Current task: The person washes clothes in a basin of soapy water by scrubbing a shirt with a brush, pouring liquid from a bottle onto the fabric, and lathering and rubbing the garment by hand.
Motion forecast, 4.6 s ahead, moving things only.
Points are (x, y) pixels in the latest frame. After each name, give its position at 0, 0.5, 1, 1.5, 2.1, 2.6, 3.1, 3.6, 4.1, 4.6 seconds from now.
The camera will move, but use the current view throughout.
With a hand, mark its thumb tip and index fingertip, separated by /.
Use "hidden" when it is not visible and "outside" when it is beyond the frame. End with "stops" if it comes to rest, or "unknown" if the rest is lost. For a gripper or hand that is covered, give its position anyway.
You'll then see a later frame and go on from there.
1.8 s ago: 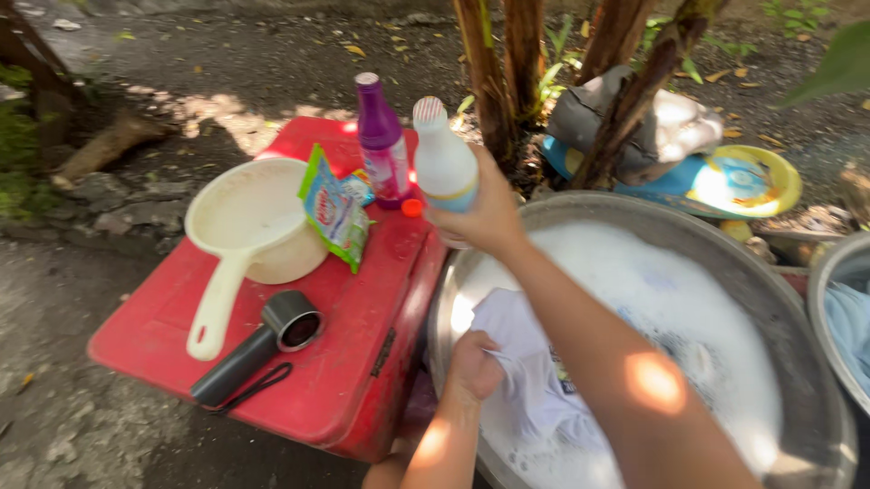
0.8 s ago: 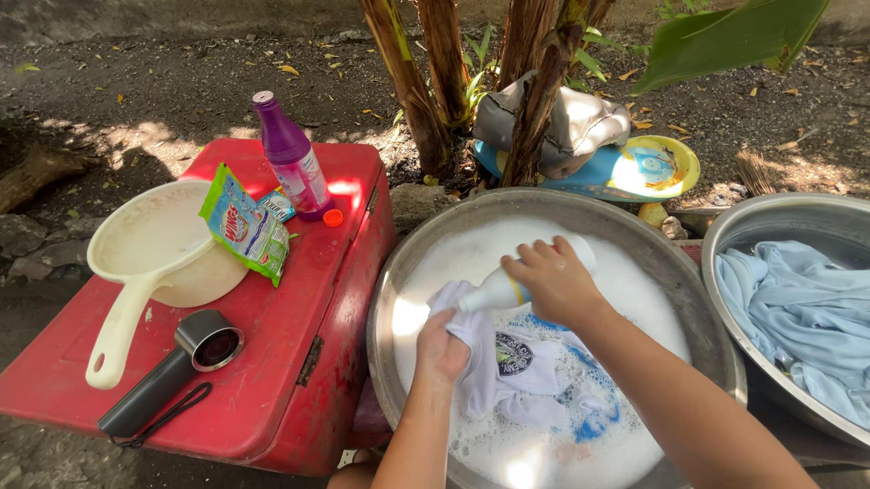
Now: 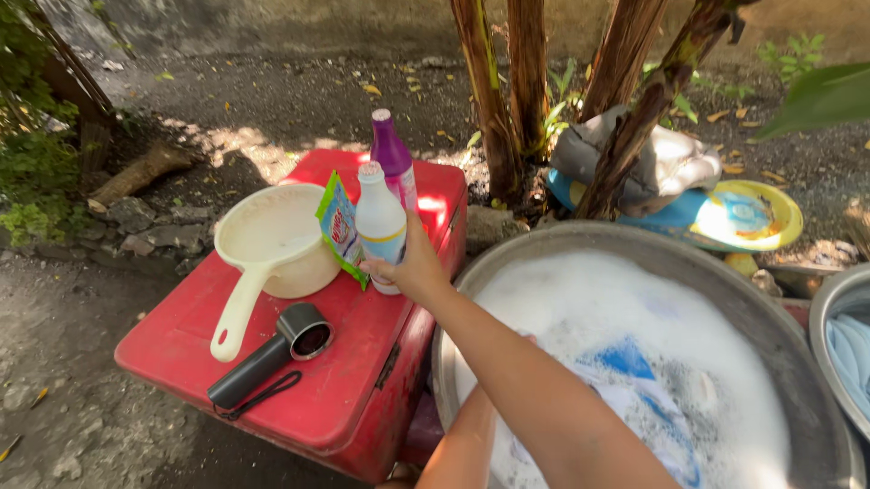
white printed shirt: (605, 401) (551, 407) (600, 395) (591, 413) (620, 406) (600, 409) (646, 388) (636, 416) (624, 390) (611, 409)
left hand: (535, 332)/(539, 324) (502, 368)/(518, 355) (556, 362)/(571, 367) (586, 364)/(571, 350) (554, 332)/(581, 339) (598, 331)/(595, 335) (584, 369)/(587, 373) (590, 322)/(607, 326) (612, 354)/(588, 362) (561, 335)/(582, 346)
right hand: (364, 266)/(397, 210) (577, 403)/(559, 388) (544, 343)/(559, 353) (596, 332)/(596, 320) (552, 352)/(562, 351) (609, 319)/(619, 309) (746, 296)/(727, 287) (603, 338)/(600, 357) (626, 307)/(623, 286) (595, 377)/(595, 361)

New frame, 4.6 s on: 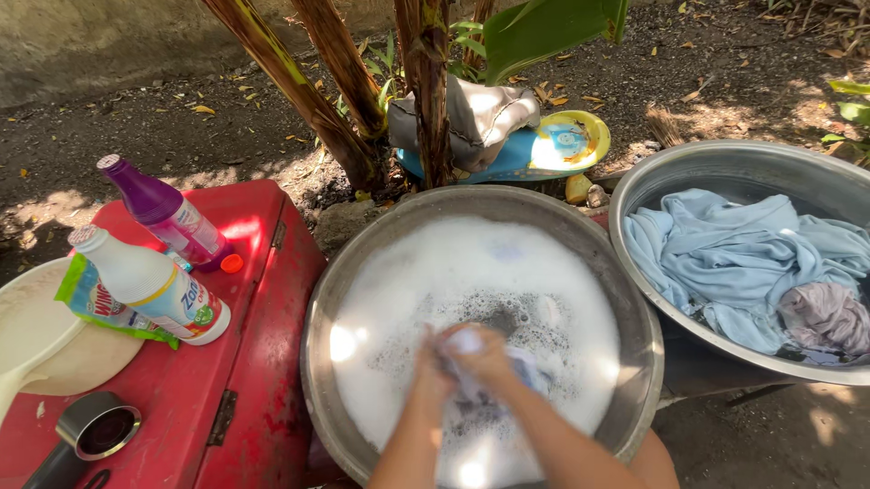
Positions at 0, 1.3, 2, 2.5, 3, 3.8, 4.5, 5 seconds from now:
white printed shirt: (478, 369) (499, 361) (474, 370) (478, 374) (485, 380) (481, 407) (483, 412) (472, 395)
left hand: (423, 317)/(450, 319) (460, 317)/(481, 318) (459, 312)/(477, 321) (462, 380)/(462, 359) (470, 346)/(464, 330) (456, 314)/(477, 317) (462, 360)/(458, 358) (448, 306)/(466, 310)
right hand: (452, 348)/(449, 333) (441, 339)/(455, 337) (463, 321)/(472, 318) (470, 344)/(467, 338) (455, 334)/(452, 336) (434, 325)/(437, 325) (483, 371)/(480, 353) (442, 308)/(446, 319)

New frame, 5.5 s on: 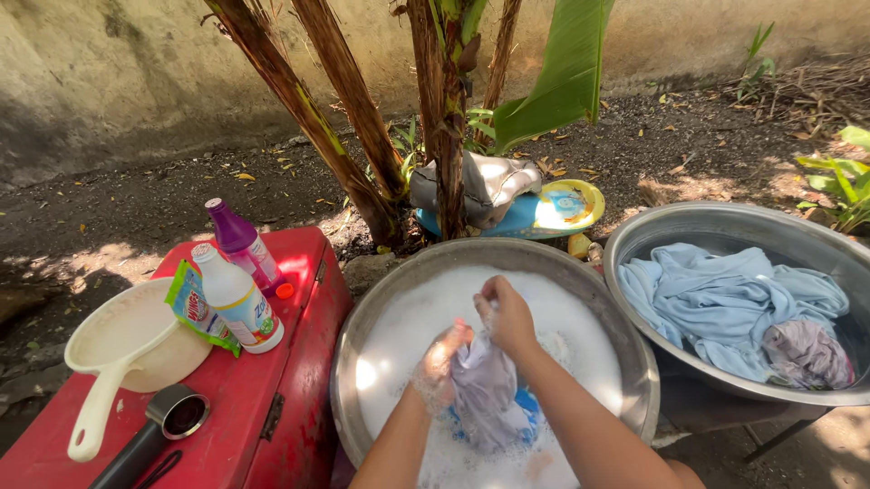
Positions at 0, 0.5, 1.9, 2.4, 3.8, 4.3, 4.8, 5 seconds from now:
white printed shirt: (487, 391) (483, 369) (454, 349) (503, 401) (484, 397) (485, 381) (498, 401) (493, 393)
left hand: (453, 322)/(467, 341) (457, 357)/(454, 348) (376, 301)/(408, 294) (460, 357)/(488, 352) (475, 347)/(490, 347) (451, 325)/(458, 327) (465, 332)/(494, 335) (454, 312)/(483, 318)
right hand: (477, 297)/(486, 297) (486, 312)/(480, 314) (505, 371)/(494, 357) (464, 335)/(455, 331) (467, 356)/(475, 352) (495, 362)/(485, 348) (468, 307)/(471, 331) (473, 309)/(478, 311)

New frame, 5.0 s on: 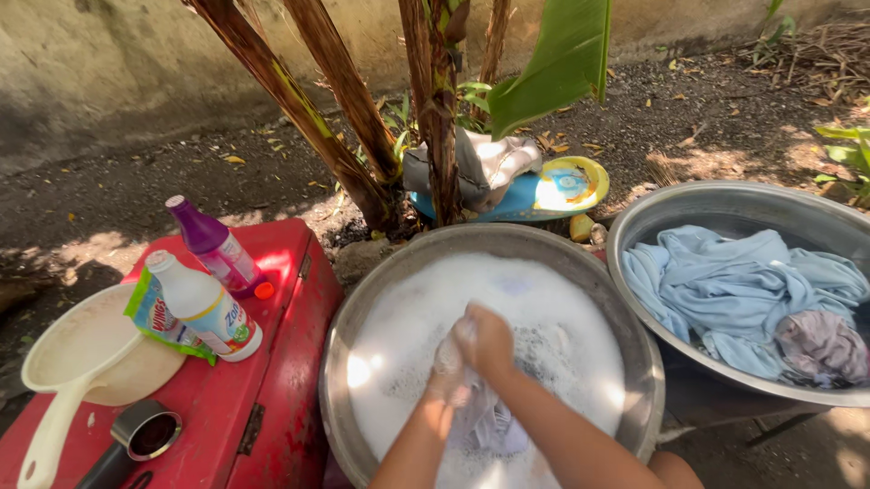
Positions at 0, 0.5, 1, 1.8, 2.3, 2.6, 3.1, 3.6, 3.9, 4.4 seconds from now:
white printed shirt: (489, 410) (492, 401) (475, 399) (484, 402) (489, 377) (487, 413) (482, 401) (470, 405) (470, 413) (480, 394)
left hand: (446, 323)/(478, 328) (495, 383)/(488, 358) (416, 326)/(440, 338) (470, 366)/(464, 355) (401, 353)/(429, 347) (460, 348)/(484, 348) (446, 312)/(452, 327) (399, 356)/(427, 356) (454, 361)/(473, 359) (464, 362)/(480, 375)
right hand: (466, 320)/(472, 321) (483, 361)/(485, 350) (487, 298)/(469, 308) (487, 365)/(484, 361) (561, 284)/(529, 298) (465, 322)/(463, 336) (456, 359)/(458, 327) (469, 373)/(466, 358) (439, 372)/(448, 367) (435, 312)/(439, 297)

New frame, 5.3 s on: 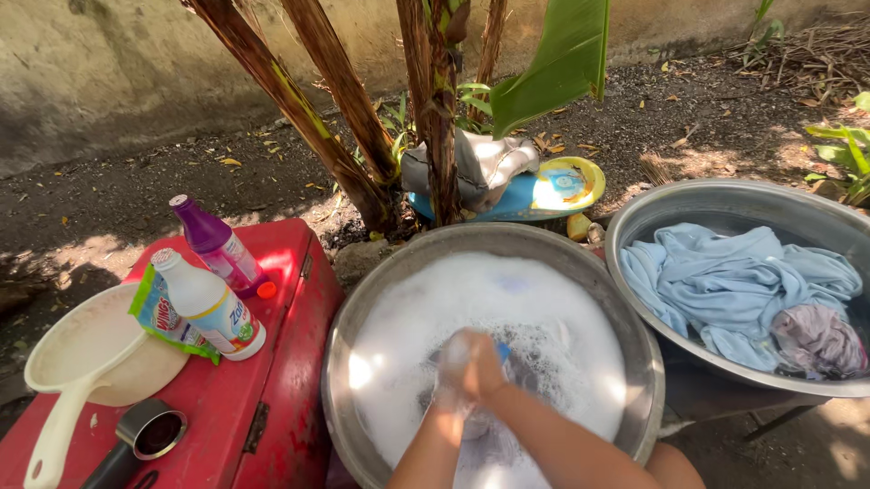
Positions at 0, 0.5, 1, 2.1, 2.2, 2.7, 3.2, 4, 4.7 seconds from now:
white printed shirt: (473, 401) (495, 394) (505, 388) (484, 396) (514, 397) (497, 413) (500, 403) (496, 401) (480, 375)
left hand: (448, 335)/(482, 342) (434, 338)/(464, 350) (467, 327)/(482, 333) (455, 337)/(471, 337) (469, 341)/(486, 341) (479, 349)/(476, 336) (475, 392)/(467, 374) (463, 320)/(481, 324) (397, 327)/(408, 337)
right hand: (450, 360)/(452, 353) (514, 349)/(518, 315) (451, 369)/(465, 357) (467, 352)/(465, 342) (448, 358)/(457, 346) (483, 326)/(483, 318) (507, 327)/(501, 328) (487, 277)/(487, 294) (537, 321)/(537, 315)

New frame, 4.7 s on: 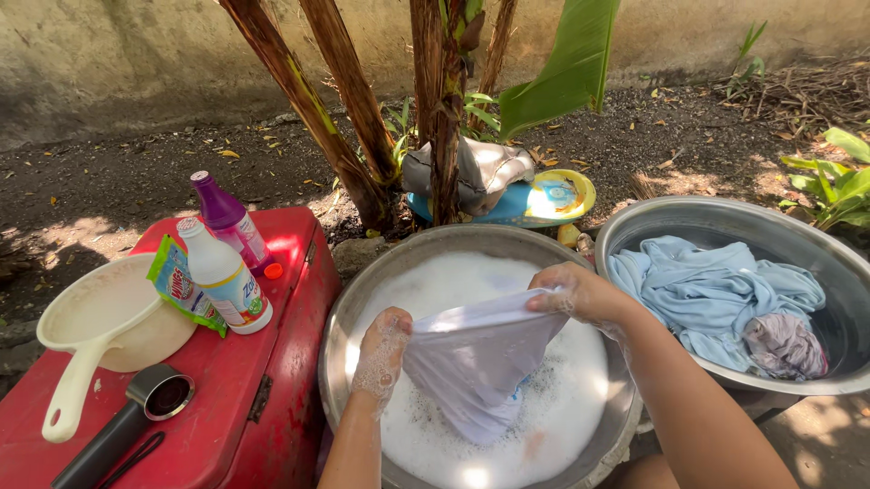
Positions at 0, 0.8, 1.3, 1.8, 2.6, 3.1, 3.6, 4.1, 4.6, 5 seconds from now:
white printed shirt: (476, 360) (514, 344) (502, 311) (485, 320) (493, 402) (494, 371) (465, 370) (473, 373) (491, 394) (483, 377)
left hand: (400, 312)/(409, 323) (334, 346)/(372, 339) (374, 286)/(341, 242) (354, 304)/(354, 280) (462, 364)/(459, 361) (440, 341)/(424, 322) (408, 325)/(406, 328) (413, 327)/(414, 332) (434, 337)/(431, 342) (422, 330)/(436, 332)
right hand: (530, 311)/(530, 307) (596, 249)/(596, 237) (641, 253)/(639, 243) (612, 305)/(624, 270) (476, 350)/(490, 330) (442, 352)/(451, 333) (417, 304)/(430, 289) (408, 322)/(417, 317) (464, 347)/(470, 330) (407, 359)/(415, 343)

